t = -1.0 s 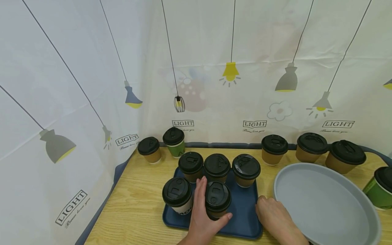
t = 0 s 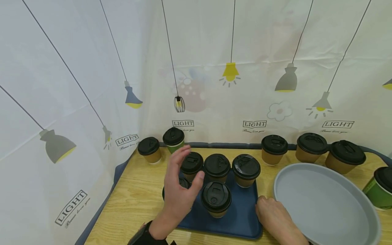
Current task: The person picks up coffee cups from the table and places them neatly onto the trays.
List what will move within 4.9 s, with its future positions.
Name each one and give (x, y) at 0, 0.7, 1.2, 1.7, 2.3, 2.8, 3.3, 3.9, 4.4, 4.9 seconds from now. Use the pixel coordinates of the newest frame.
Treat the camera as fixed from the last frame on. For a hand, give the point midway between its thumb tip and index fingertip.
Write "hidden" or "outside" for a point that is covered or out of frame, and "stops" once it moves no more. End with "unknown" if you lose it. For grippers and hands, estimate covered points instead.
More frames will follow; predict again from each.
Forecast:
brown paper cup with black lid: (150, 150) (150, 150) (150, 148) (150, 149) (148, 144) (150, 129) (186, 141) (243, 183) (255, 197) (253, 204)
left hand: (197, 159) (159, 139) (151, 141) (150, 144) (150, 140) (154, 126) (188, 136) (242, 175) (254, 190) (251, 197)

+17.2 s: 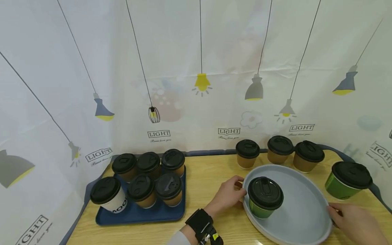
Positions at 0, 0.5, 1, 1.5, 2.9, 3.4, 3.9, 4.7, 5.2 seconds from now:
round gray tray: (287, 204) (257, 205) (251, 206) stops
large green cup with black lid: (347, 180) (347, 180) (347, 180) (347, 180) (345, 179) (345, 179) (340, 179) (298, 189) (273, 206)
left hand: (244, 182) (219, 186) (212, 188) stops

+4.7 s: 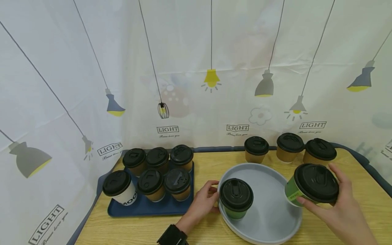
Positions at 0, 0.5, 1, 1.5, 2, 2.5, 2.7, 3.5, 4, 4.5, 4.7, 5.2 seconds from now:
large green cup with black lid: (312, 186) (286, 201) (276, 212) (272, 214) (269, 216) (244, 207) stops
left hand: (220, 183) (220, 183) (220, 184) (220, 183) (219, 181) (217, 193) (220, 198) (218, 190) (219, 189) stops
right hand: (309, 179) (282, 193) (270, 202) (266, 206) (264, 206) (287, 191) (300, 181) (318, 173) (324, 161) (321, 148) (319, 147) (315, 146)

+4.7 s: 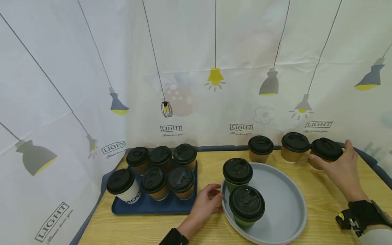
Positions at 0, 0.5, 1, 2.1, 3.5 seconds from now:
brown paper cup with black lid: (325, 153) (324, 153) (326, 154) (321, 171) (283, 218)
right hand: (325, 147) (321, 146) (322, 147) (317, 164) (278, 208)

